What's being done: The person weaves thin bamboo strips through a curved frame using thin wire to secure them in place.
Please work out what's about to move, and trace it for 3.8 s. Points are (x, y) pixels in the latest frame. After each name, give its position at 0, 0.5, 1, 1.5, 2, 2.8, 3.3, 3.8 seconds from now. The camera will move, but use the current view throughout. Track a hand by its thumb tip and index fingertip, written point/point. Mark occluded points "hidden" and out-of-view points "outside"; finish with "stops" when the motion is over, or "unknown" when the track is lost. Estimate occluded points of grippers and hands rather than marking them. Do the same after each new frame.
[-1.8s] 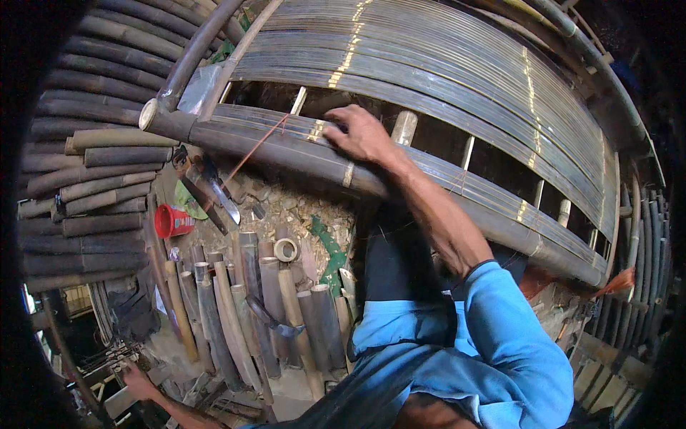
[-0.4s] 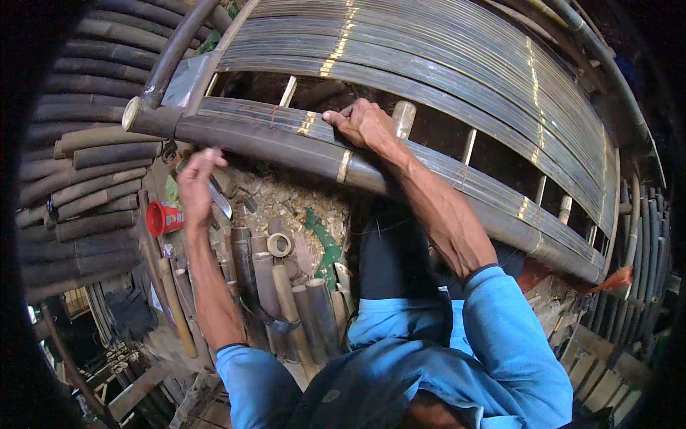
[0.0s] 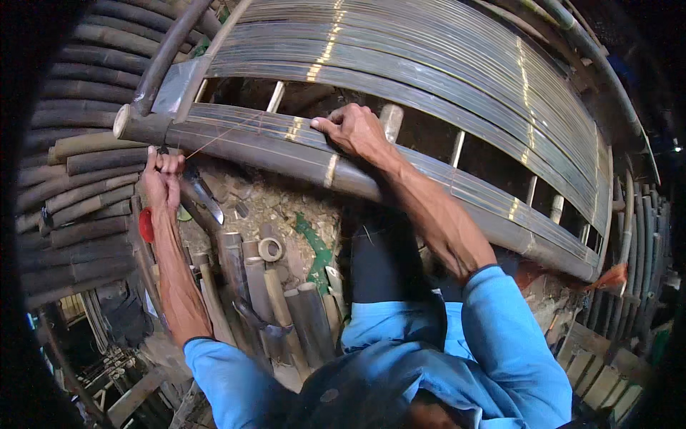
thin bamboo strip: (499, 147) (508, 149) (501, 162) (497, 183) stops
thin copper-colored wire: (212, 140) (200, 144) (178, 155) (140, 155) (255, 106) (269, 101) (260, 102) (238, 138)
left hand: (147, 149)/(158, 163) (113, 202)/(123, 210) (100, 215)/(109, 206) (72, 194)/(77, 204) (247, 88)/(250, 81) (248, 84)/(249, 70) (203, 132)/(192, 121) (138, 362)/(138, 366)
right hand: (318, 125)/(332, 129) (465, 133)/(463, 121) (443, 143)/(445, 128) (439, 161)/(436, 152) (331, 98)/(331, 85) (298, 83)/(295, 90) (321, 81)/(321, 85) (328, 109)/(338, 118)

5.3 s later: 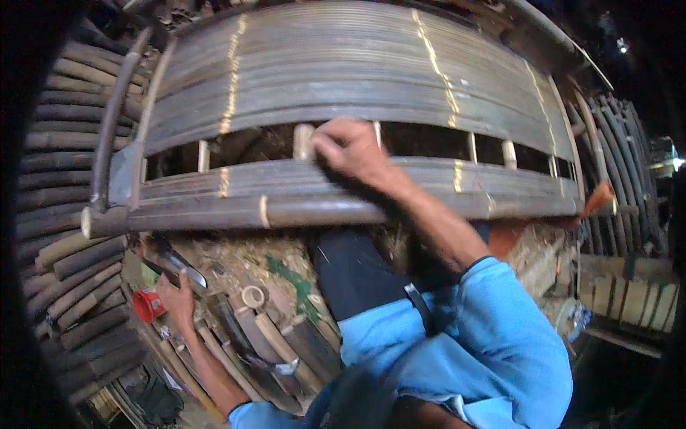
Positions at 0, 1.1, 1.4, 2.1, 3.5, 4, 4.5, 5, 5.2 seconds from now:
thin copper-colored wire: hidden (349, 174) (343, 171) (356, 132) (347, 221) (362, 193) (371, 177) stops
thin copper-colored wire: hidden (473, 182) (473, 182) (473, 182) (473, 182) (473, 182) (473, 182) (464, 246) (416, 222)
left hand: (179, 273)/(163, 275) (299, 138)/(300, 129) (357, 139)/(353, 132) (234, 223)/(226, 219) (268, 305)/(281, 330) (265, 311)/(271, 339) (438, 268)/(422, 239) (462, 278)/(454, 293) (370, 273)/(358, 237)
right hand: (316, 142)/(319, 140) (377, 147)/(368, 128) (375, 143)/(372, 144) (419, 123)/(415, 121) (378, 186)/(375, 163) (350, 238)/(366, 224) (503, 188)/(506, 175) (475, 221)/(475, 199) (466, 239)/(465, 217)

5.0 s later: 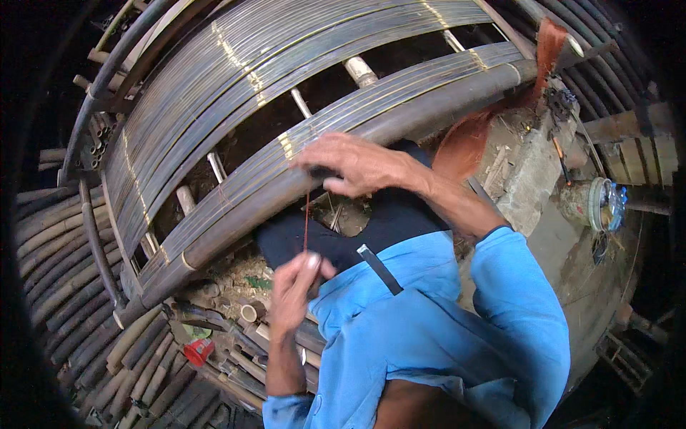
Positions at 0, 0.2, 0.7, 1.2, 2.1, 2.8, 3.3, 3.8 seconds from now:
thin copper-colored wire: (307, 220) (249, 224) (257, 131) (303, 143) (378, 100) (326, 124) (351, 154) (283, 153)
left hand: (315, 257)/(328, 270) (229, 285)/(201, 266) (203, 175)/(210, 181) (292, 124)/(294, 127) (302, 123)/(302, 132) (301, 124)/(297, 142) (303, 124)/(299, 138) (303, 124)/(300, 135)
right hand: (327, 179)/(297, 164) (300, 213)/(277, 196) (319, 109)/(324, 100) (311, 115)/(311, 113) (632, 226)/(636, 242) (343, 151)/(354, 153) (370, 178)/(388, 191) (306, 159)/(319, 192)

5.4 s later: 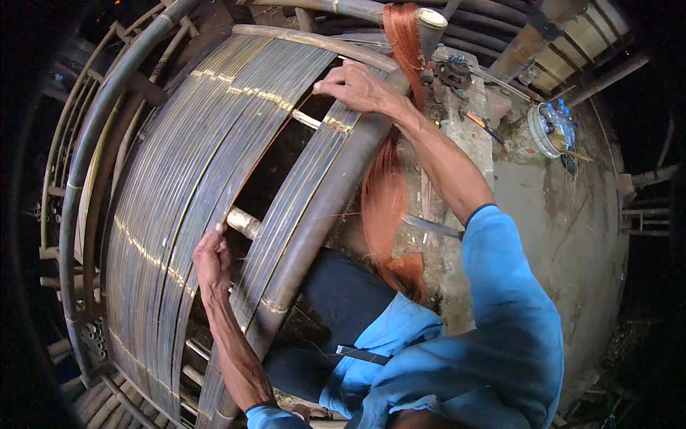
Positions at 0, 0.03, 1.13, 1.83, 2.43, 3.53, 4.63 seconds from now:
thin bamboo strip: (228, 306) (228, 306) (219, 318) (220, 322) (220, 318) (220, 330) hidden
thin copper-colored wire: (263, 156) (259, 160) (390, 113) (337, 127) (333, 124) (331, 130) (274, 161)
left hand: (218, 227)/(227, 229) (222, 226)/(228, 228) (301, 151)/(296, 157) (307, 148)/(305, 159) (307, 147)/(304, 160) (267, 197)/(264, 188) (230, 204)/(229, 209)
right hand: (319, 90)/(322, 90) (318, 91)/(320, 92) (571, 116)/(558, 114) (431, 123)/(441, 107) (360, 86)/(346, 104) (334, 132)/(335, 149) (306, 82)/(311, 94)

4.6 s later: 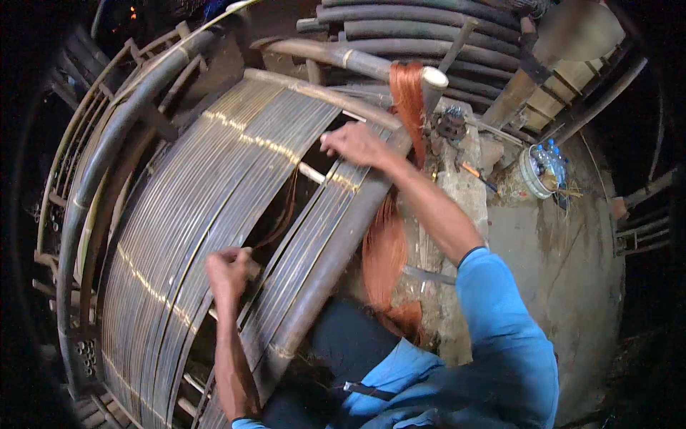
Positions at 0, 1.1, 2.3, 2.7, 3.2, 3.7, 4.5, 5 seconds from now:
thin copper-colored wire: hidden hidden hidden hidden hidden hidden (260, 343) outside
thin copper-colored wire: (287, 209) (403, 171) (406, 196) (346, 182) (343, 180) (340, 182) hidden hidden
left hand: (246, 248)/(243, 253) (295, 220)/(289, 227) (298, 218)/(295, 228) (299, 218)/(298, 229) (301, 216)/(301, 223) (306, 215)/(305, 225) (304, 363)/(285, 370) outside
right hand: (325, 138)/(327, 149) (521, 149)/(513, 159) (628, 245)/(621, 246) (482, 218)/(488, 203) (344, 171)/(346, 187) (350, 178)/(352, 205) (392, 241)/(395, 230) (297, 407)/(288, 392)

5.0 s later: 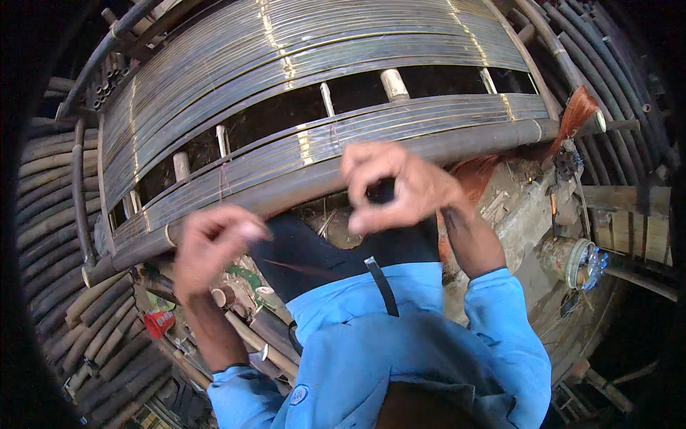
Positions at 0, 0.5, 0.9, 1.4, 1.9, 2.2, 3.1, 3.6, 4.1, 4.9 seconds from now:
thin copper-colored wire: (223, 180) (223, 180) (223, 180) (223, 180) (223, 180) (223, 180) (223, 180) (223, 180) (224, 182) (236, 177)
thin copper-colored wire: (300, 268) (346, 135) (352, 97) (522, 211) (436, 176) (351, 125) (333, 135) (360, 200) (346, 137) (346, 137)
left hand: (255, 230)/(259, 235) (314, 111)/(307, 116) (309, 111)/(301, 112) (309, 117)/(302, 127) (311, 118)/(304, 131) (314, 126)/(307, 131) (317, 122)/(306, 130) (239, 182)/(220, 197) (154, 260)/(160, 255) (232, 144)/(232, 136)
right hand: (359, 220)/(364, 198) (340, 107)/(338, 97) (386, 106)/(380, 111) (642, 314)/(640, 244) (629, 338)/(634, 336) (507, 206)/(520, 196) (307, 148)/(313, 169) (341, 305)/(351, 284) (313, 237)/(320, 211) (245, 138)/(247, 133)

